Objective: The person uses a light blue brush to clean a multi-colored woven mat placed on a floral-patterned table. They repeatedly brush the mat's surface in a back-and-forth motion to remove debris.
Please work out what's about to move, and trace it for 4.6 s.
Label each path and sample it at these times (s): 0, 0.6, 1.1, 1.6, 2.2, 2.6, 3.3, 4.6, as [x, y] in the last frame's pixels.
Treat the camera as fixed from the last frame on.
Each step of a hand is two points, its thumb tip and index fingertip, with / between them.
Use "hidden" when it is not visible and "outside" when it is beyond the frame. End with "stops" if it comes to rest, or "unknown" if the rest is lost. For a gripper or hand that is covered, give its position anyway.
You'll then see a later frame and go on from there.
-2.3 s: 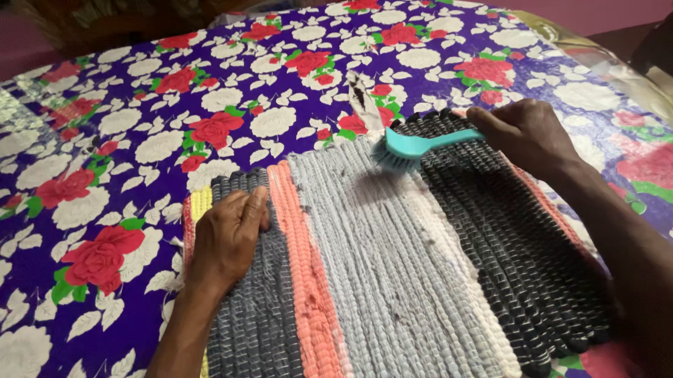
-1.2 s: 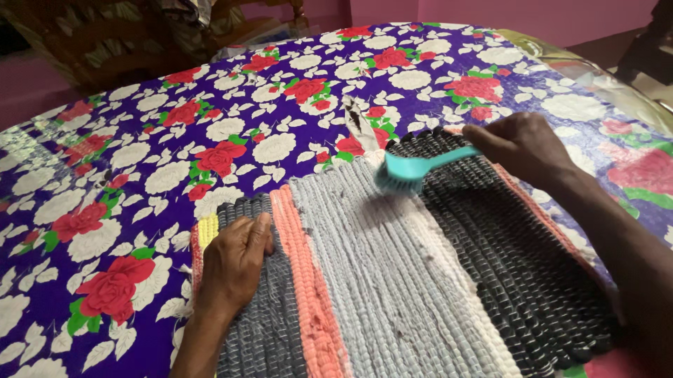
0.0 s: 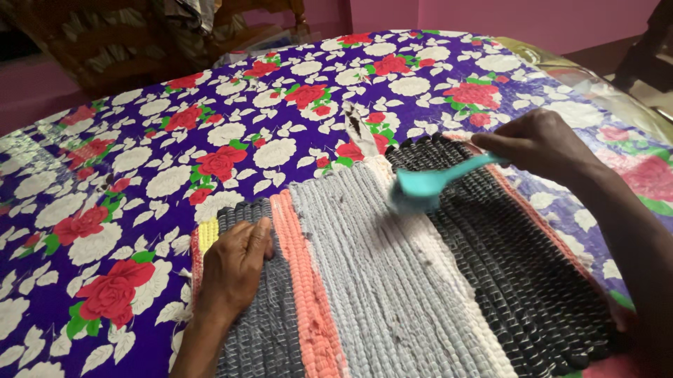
light blue scrub brush: [441, 178] [401, 176] [381, 161] [379, 171] [385, 190] [391, 267] [405, 201] [336, 155]
right hand: [477, 143]/[486, 158] [449, 143]/[455, 170] [424, 161]/[424, 169] [426, 163]/[425, 167] [429, 177]/[432, 181] [440, 232]/[444, 238] [451, 173]/[454, 181] [388, 144]/[384, 154]

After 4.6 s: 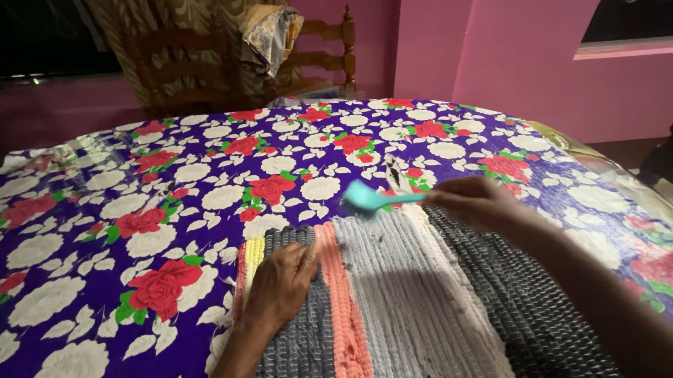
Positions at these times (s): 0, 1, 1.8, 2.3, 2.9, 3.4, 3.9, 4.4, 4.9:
light blue scrub brush: [383, 200] [445, 199] [445, 257] [477, 226] [457, 268] [483, 265] [529, 321] [526, 343] [413, 331]
right hand: [433, 198]/[426, 206] [490, 181]/[497, 201] [469, 215]/[482, 232] [515, 190]/[523, 200] [469, 215]/[491, 234] [499, 217]/[511, 228] [517, 257]/[556, 267] [504, 271]/[546, 275] [430, 246]/[460, 270]

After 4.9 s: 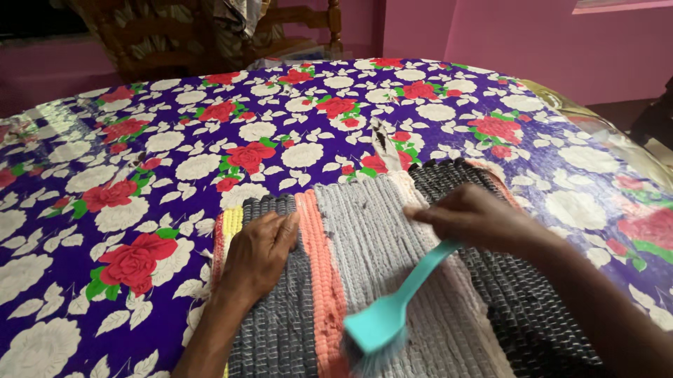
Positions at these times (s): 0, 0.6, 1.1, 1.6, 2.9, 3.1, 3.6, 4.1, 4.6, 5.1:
light blue scrub brush: [400, 299] [363, 245] [406, 164] [433, 149] [443, 169] [390, 245] [424, 208] [454, 173] [326, 193] [311, 169]
left hand: [293, 216]/[285, 244] [290, 215]/[285, 246] [293, 217]/[284, 247] [295, 219]/[287, 245] [296, 218]/[289, 247] [293, 217]/[286, 247] [293, 216]/[286, 245] [294, 218]/[287, 247] [347, 227]/[354, 226] [314, 206]/[328, 213]
right hand: [418, 213]/[449, 237] [417, 208]/[430, 226] [463, 153]/[462, 168] [477, 140]/[504, 172] [487, 152]/[501, 168] [426, 193]/[441, 207] [467, 174]/[474, 189] [506, 150]/[514, 181] [385, 215]/[379, 229] [390, 213]/[380, 223]

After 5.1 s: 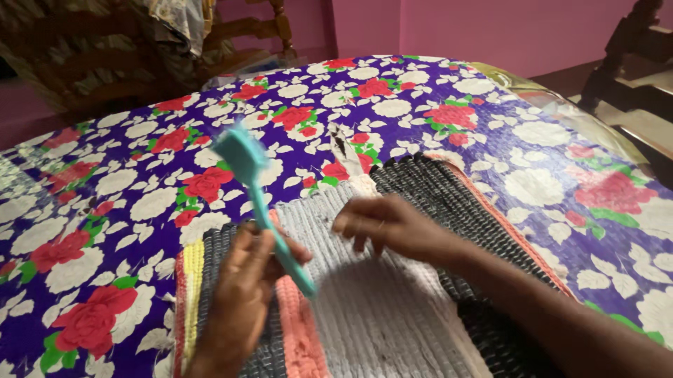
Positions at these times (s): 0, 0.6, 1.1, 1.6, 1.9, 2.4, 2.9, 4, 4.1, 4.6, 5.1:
light blue scrub brush: [257, 194] [403, 333] [386, 247] [369, 181] [275, 187] [215, 226] [347, 239] [360, 249] [358, 253] [320, 239] [217, 255]
left hand: [266, 232]/[284, 235] [337, 321]/[347, 320] [330, 232]/[337, 236] [326, 190]/[325, 183] [243, 201]/[241, 195] [158, 250]/[164, 247] [291, 251]/[293, 239] [301, 256]/[305, 247] [301, 257]/[304, 255] [250, 228]/[255, 257] [164, 246]/[172, 268]
right hand: [348, 223]/[342, 234] [420, 158]/[416, 170] [430, 150]/[424, 162] [430, 154]/[423, 165] [430, 154]/[425, 166] [427, 157]/[423, 170] [426, 157]/[424, 168] [424, 158]/[422, 169] stops

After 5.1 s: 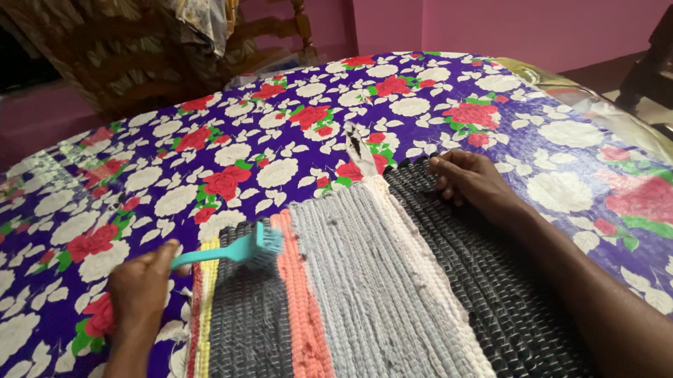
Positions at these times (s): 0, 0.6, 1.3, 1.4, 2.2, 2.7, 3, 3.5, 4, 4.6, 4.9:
light blue scrub brush: [227, 252] [270, 266] [306, 270] [230, 260] [266, 243] [290, 242] [403, 316] [273, 257] [264, 269] [278, 287] [287, 368]
left hand: [177, 242]/[184, 264] [212, 235]/[216, 245] [245, 236]/[247, 245] [184, 242]/[188, 257] [198, 224]/[200, 251] [226, 229]/[232, 249] [327, 252]/[333, 258] [212, 231]/[216, 245] [212, 242]/[215, 257] [230, 245]/[225, 267] [261, 278]/[237, 299]

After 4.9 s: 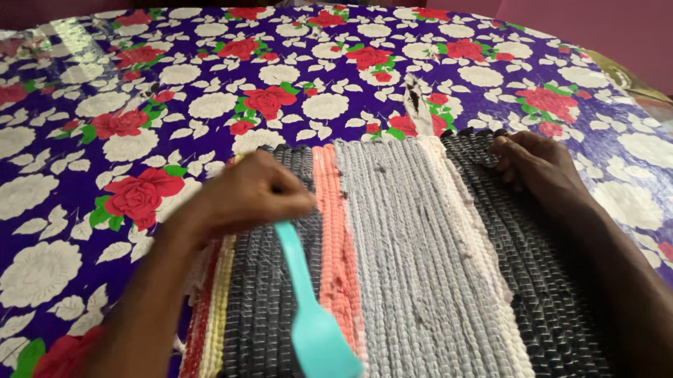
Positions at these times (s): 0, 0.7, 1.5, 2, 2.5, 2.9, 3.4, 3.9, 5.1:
light blue scrub brush: [306, 302] [373, 165] [401, 144] [445, 254] [436, 112] [327, 116] [315, 144] [373, 192] [416, 269]
left hand: [299, 211]/[272, 224] [302, 153]/[300, 163] [349, 149]/[350, 136] [385, 210]/[397, 203] [386, 114]/[386, 99] [287, 120]/[284, 105] [258, 148]/[257, 136] [313, 175]/[313, 171] [362, 192]/[345, 216]

